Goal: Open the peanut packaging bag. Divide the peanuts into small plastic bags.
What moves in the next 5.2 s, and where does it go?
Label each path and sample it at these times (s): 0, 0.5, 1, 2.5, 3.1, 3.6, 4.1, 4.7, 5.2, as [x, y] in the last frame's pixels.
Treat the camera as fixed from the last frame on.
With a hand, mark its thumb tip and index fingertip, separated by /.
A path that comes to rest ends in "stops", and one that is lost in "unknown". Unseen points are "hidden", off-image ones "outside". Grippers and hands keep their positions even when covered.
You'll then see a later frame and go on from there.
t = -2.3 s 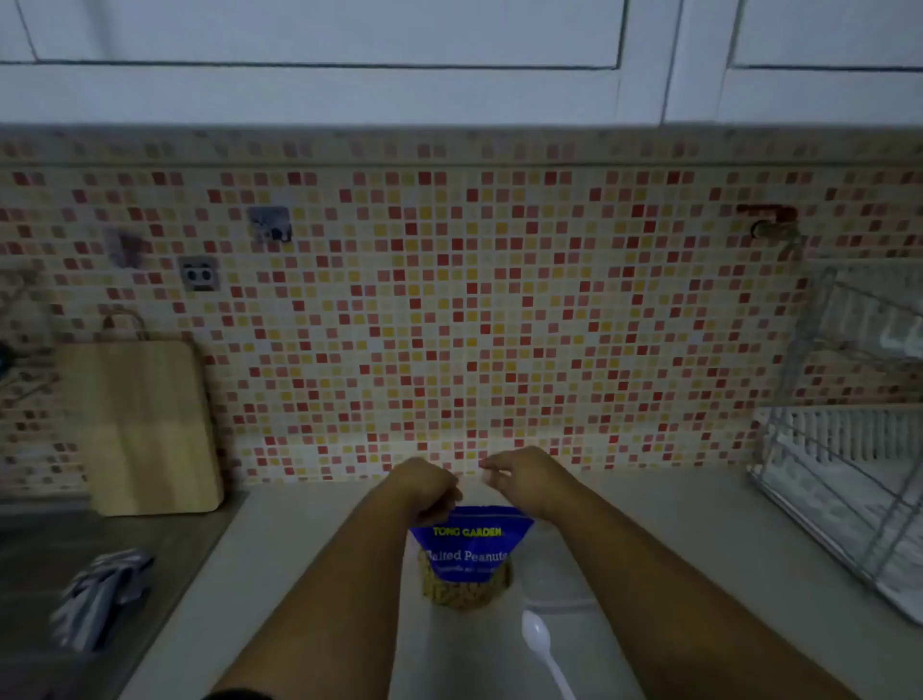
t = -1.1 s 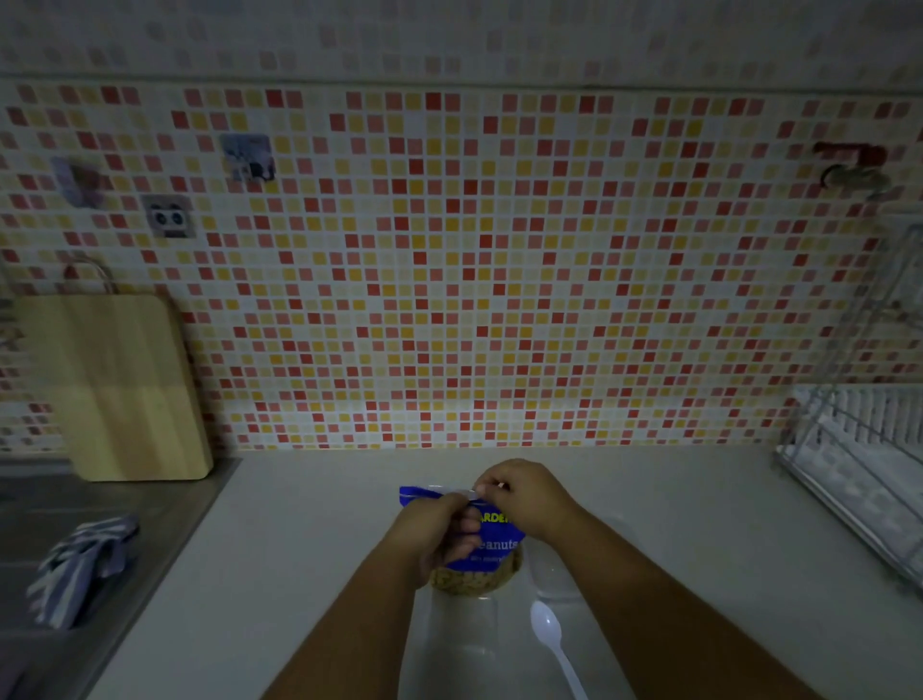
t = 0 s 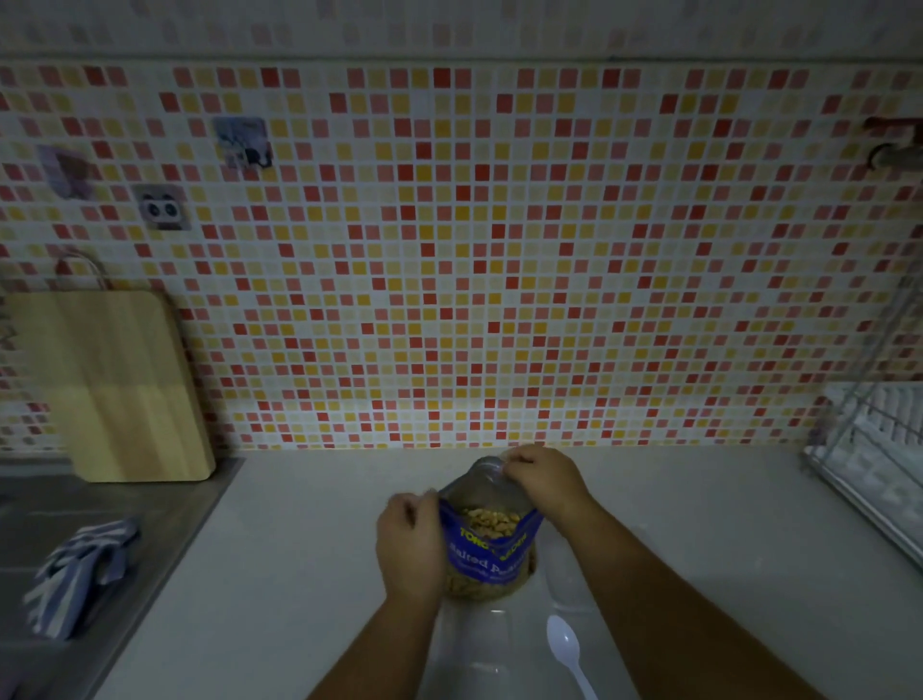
white plastic spoon: [574, 664] [574, 664] [601, 650] [511, 511] stops
small clear zip bag: [475, 642] [475, 642] [475, 642] [477, 634] [449, 645] [443, 648] [442, 647] [448, 638] [455, 611]
left hand: [426, 491]/[435, 508] [426, 483]/[456, 487] [432, 483]/[460, 490] [455, 614]/[431, 611] [424, 618]/[428, 592] [410, 615]/[434, 603] [418, 604]/[442, 605] [424, 623]/[442, 599] [453, 582]/[462, 571]
right hand: [503, 464]/[493, 465] [578, 576]/[585, 581] [605, 642]/[615, 661] [547, 588]/[542, 599] [473, 633]/[485, 643] [464, 644]/[475, 640] [456, 631]/[474, 615] [473, 620]/[482, 602] [469, 564]/[461, 569]

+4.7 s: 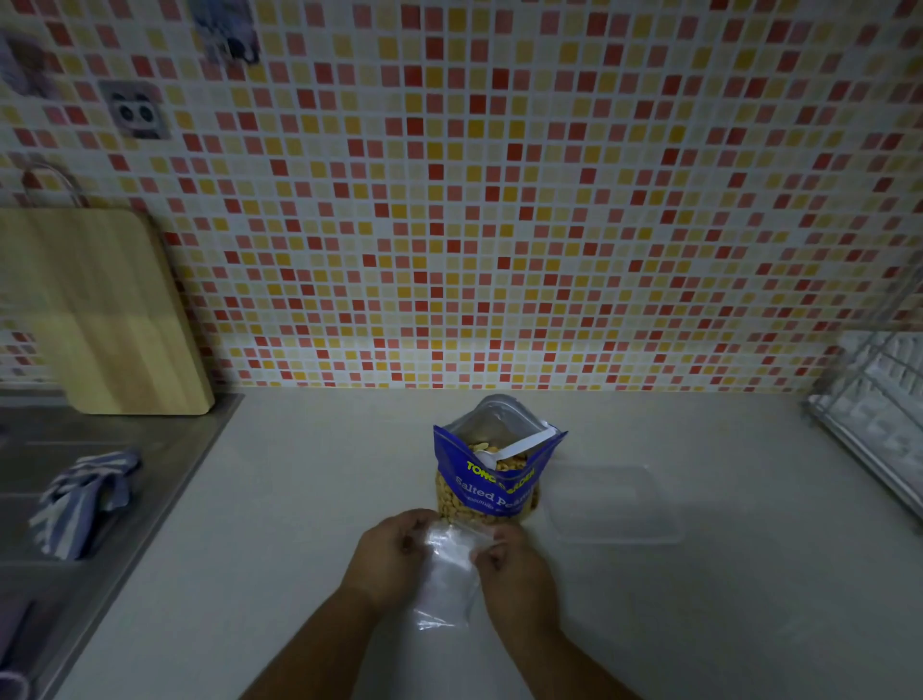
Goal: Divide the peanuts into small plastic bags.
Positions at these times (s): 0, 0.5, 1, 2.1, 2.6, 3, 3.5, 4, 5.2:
white plastic spoon: [518, 446] [518, 446] [518, 446] [518, 446] [518, 446] [518, 446] [508, 433] hidden [559, 418]
small clear zip bag: [451, 566] [462, 543] [464, 431] [486, 392] [486, 406] [477, 397] [459, 404] [464, 425] [465, 421]
left hand: [427, 551]/[445, 530] [460, 513]/[468, 503] [483, 423]/[451, 429] [515, 426]/[509, 377] [506, 434]/[512, 395] [499, 422]/[505, 389] [478, 414]/[481, 381] [483, 430]/[487, 412] [478, 443]/[484, 401]
right hand: [476, 550]/[483, 533] [477, 495]/[468, 501] [482, 395]/[477, 405] [499, 397]/[485, 392] [498, 413]/[473, 413] [486, 403]/[478, 409] [528, 416]/[529, 403] [507, 436]/[511, 424] [601, 413]/[604, 425]

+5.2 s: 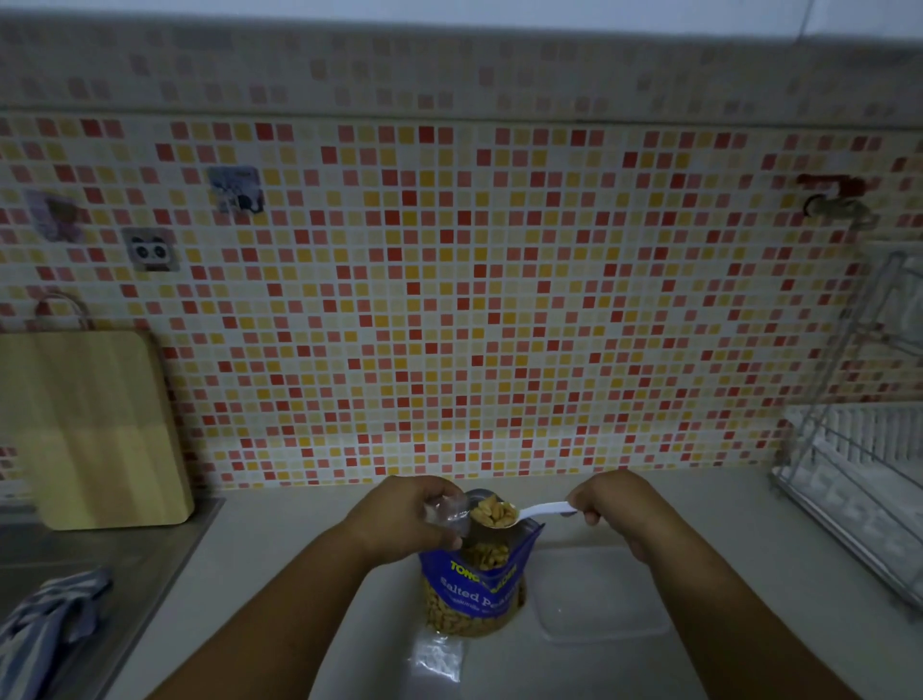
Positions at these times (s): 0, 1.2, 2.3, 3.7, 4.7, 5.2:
white plastic spoon: [537, 509] [526, 421] [504, 534] [524, 451] [503, 540] [503, 540]
small clear zip bag: [447, 521] [432, 494] [421, 514] [436, 500] [500, 682] [522, 683]
left hand: [460, 541]/[465, 498] [456, 474]/[451, 462] [448, 500]/[452, 482] [455, 473]/[452, 456] [488, 645]/[493, 629] [491, 668]/[501, 637]
right hand: [575, 502]/[580, 514] [554, 408]/[543, 410] [522, 525]/[534, 539] [548, 429]/[543, 435] [509, 676]/[512, 675] [528, 667]/[526, 676]

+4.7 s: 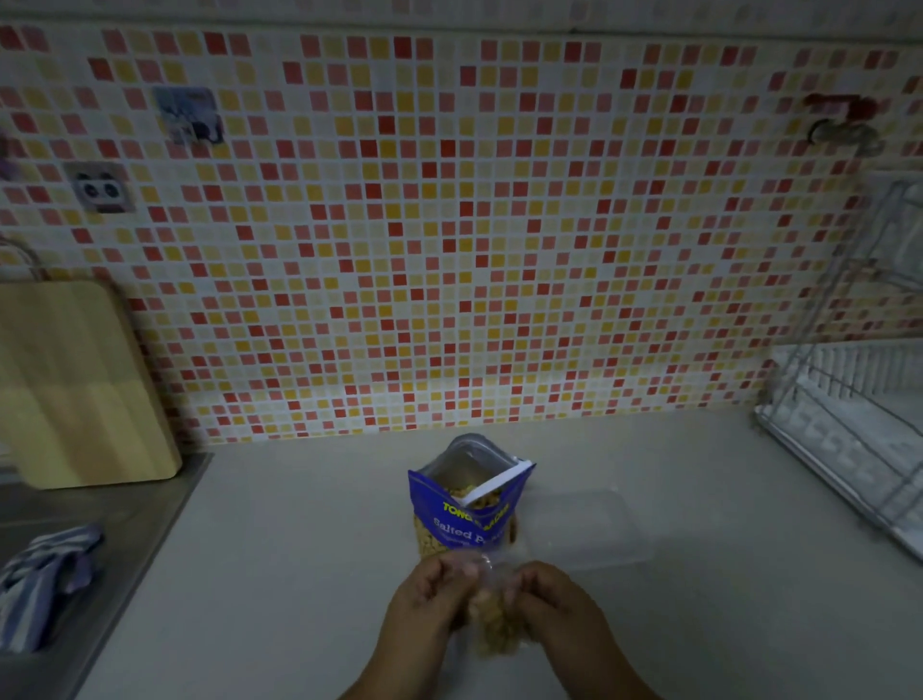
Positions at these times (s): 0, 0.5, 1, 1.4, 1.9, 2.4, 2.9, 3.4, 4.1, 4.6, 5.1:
white plastic spoon: [495, 482] [495, 482] [495, 482] [495, 482] [495, 482] [495, 482] [495, 482] [495, 482] [495, 482] [495, 482] [470, 476]
small clear zip bag: [495, 609] [515, 636] [513, 625] [515, 625] [512, 628] [510, 590] stops
small clear zip bag: [431, 595] [431, 595] [431, 595] [430, 606] [428, 618] [435, 594] [461, 501] [467, 444] [467, 445] [455, 442] [436, 447]
left hand: [481, 578]/[486, 564] [484, 599]/[494, 571] [504, 610]/[498, 578] [451, 595]/[457, 586] [401, 615]/[400, 597] [432, 607]/[422, 590] [460, 479]/[476, 462] [461, 455]/[448, 459] [503, 483]/[482, 407] [475, 475]/[470, 447] [464, 470]/[451, 440]
right hand: [502, 606]/[505, 604] [520, 597]/[517, 605] [517, 593]/[523, 604] [528, 588]/[544, 606] [520, 586]/[532, 603] [451, 568]/[452, 558] [472, 465]/[472, 466] [480, 446]/[467, 441] [486, 437]/[482, 444] [492, 424]/[477, 434] [486, 465]/[486, 452]

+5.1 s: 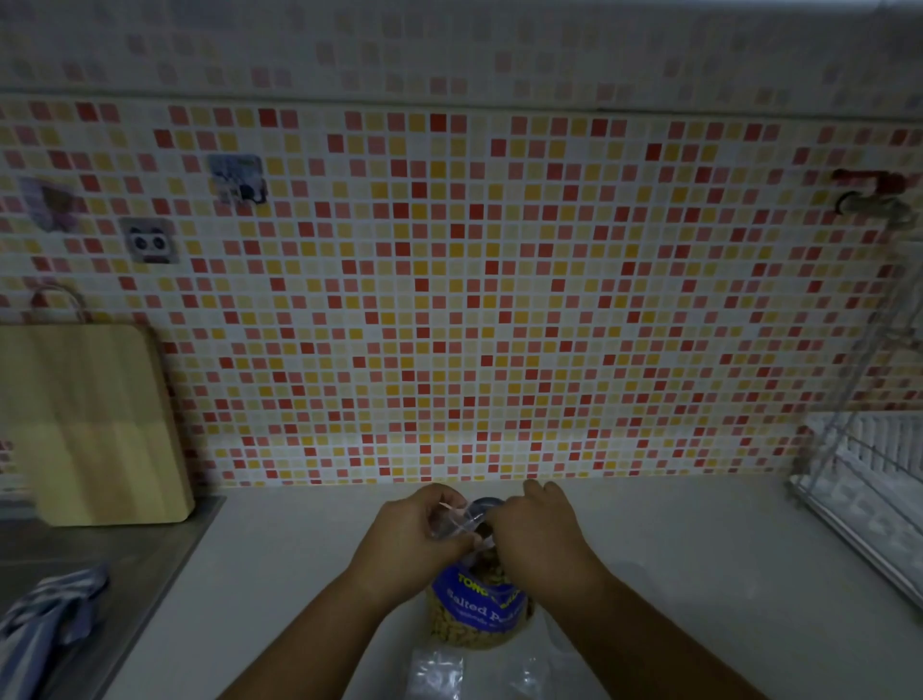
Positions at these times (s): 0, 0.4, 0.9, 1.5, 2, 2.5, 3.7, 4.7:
white plastic spoon: [486, 544] [486, 568] [494, 556] [545, 522] [520, 515] [519, 519] [523, 540] [513, 452]
small clear zip bag: [454, 525] [446, 526] [444, 526] [458, 532] [488, 533] [440, 515] [426, 518] [459, 516]
left hand: [480, 540]/[467, 506] [469, 529]/[455, 508] [468, 525]/[456, 510] [474, 556]/[467, 505] [509, 545]/[493, 501] [461, 487]/[454, 476] [449, 500]/[440, 481] [477, 493]/[469, 476]
right hand: [502, 533]/[503, 517] [496, 551]/[503, 528] [506, 538]/[524, 539] [574, 518]/[581, 533] [536, 495]/[526, 503] [531, 505]/[530, 497] [562, 548]/[552, 539] [543, 451]/[538, 453]

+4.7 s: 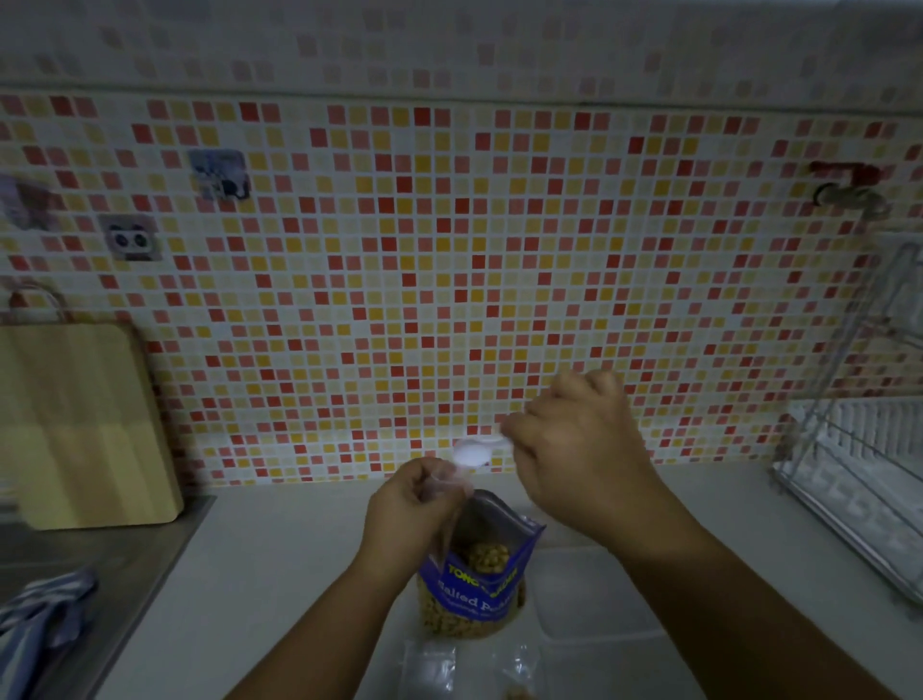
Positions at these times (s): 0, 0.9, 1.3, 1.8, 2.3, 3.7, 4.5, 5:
white plastic spoon: [499, 443] [498, 547] stops
small clear zip bag: [447, 508] [475, 632] outside outside outside [477, 675] stops
small clear zip bag: [428, 671] [428, 671] [428, 671] [428, 671] [428, 692] [448, 574] [458, 517] [457, 519]
left hand: [466, 485]/[457, 468] [492, 592]/[478, 564] [458, 661]/[462, 678] [461, 669]/[466, 674] [419, 675]/[408, 644] [467, 528]/[456, 541] [497, 538]/[480, 462] [491, 534]/[482, 493]
right hand: [528, 442]/[524, 444] [473, 623]/[483, 621] [498, 684]/[505, 696] outside outside [488, 493]/[478, 496] [489, 496]/[475, 487] [486, 509]/[451, 510]

